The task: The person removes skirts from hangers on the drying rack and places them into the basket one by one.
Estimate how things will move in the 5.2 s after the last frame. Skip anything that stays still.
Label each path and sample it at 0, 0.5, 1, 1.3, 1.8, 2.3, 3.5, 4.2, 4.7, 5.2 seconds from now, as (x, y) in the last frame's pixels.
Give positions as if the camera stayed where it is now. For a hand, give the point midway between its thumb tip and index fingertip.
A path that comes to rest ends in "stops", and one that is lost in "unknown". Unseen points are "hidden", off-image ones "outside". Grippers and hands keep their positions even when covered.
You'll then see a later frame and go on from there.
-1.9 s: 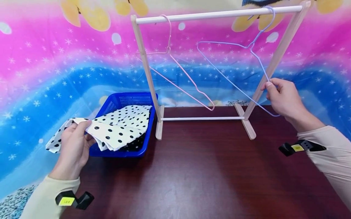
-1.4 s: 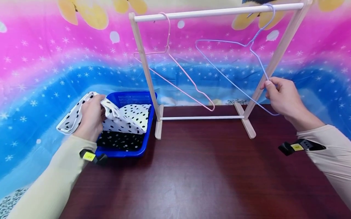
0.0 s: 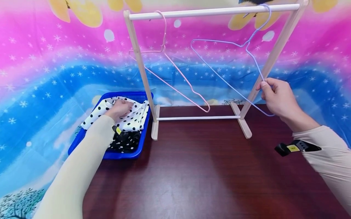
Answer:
white polka-dot skirt: (121, 117) (120, 116) (121, 121) (123, 121) (122, 122) (117, 128) (112, 127) stops
left hand: (133, 104) (128, 116) (127, 125) (127, 130) (127, 129) (117, 121) (122, 109) (139, 109) (152, 111) (159, 115)

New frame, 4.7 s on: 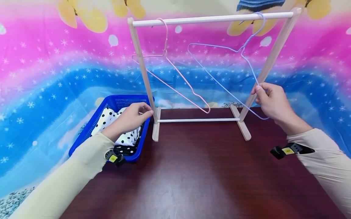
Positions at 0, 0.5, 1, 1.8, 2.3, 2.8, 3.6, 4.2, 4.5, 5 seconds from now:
blue wire hanger: (235, 68) (232, 67) (227, 68) (217, 69) (211, 69) (206, 69) (198, 69) (188, 70) (183, 70) (177, 70)
left hand: (154, 113) (160, 116) (164, 118) (168, 121) (172, 121) (175, 119) (177, 118) (178, 120) stops
right hand: (256, 90) (253, 90) (248, 89) (237, 89) (231, 89) (227, 90) (218, 91) (208, 92) (201, 93) (191, 92)

